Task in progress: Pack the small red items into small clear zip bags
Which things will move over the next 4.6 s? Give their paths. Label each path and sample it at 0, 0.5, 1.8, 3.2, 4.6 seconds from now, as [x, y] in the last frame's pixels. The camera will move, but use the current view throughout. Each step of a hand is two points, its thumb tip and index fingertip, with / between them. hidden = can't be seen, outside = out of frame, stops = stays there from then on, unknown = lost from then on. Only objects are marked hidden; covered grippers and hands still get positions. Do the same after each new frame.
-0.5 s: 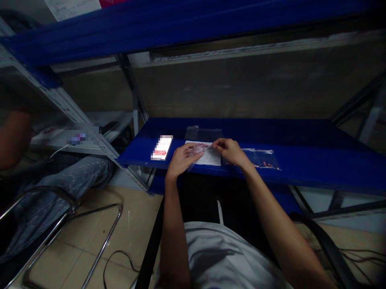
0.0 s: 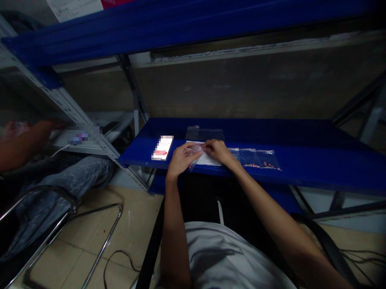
right hand: [207, 149]/[203, 148] [206, 151]/[202, 151] [207, 150]/[203, 149] [201, 151]/[201, 155] [202, 142]/[200, 144]

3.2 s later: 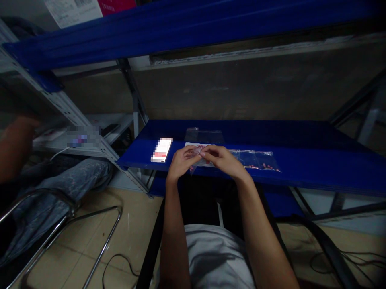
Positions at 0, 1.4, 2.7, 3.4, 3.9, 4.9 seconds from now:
small clear zip bag: [196, 157] [195, 157] [206, 157] [210, 156] [209, 156] [200, 160]
left hand: [202, 156]/[200, 149] [202, 153]/[197, 150] [204, 145]/[201, 145] [207, 148]/[204, 149] [205, 147]/[204, 149] [199, 152]/[198, 153]
right hand: [200, 153]/[200, 157] [200, 144]/[199, 146] [214, 147]/[214, 144] [217, 147]/[217, 150] [215, 148]/[216, 151] [198, 154]/[198, 159]

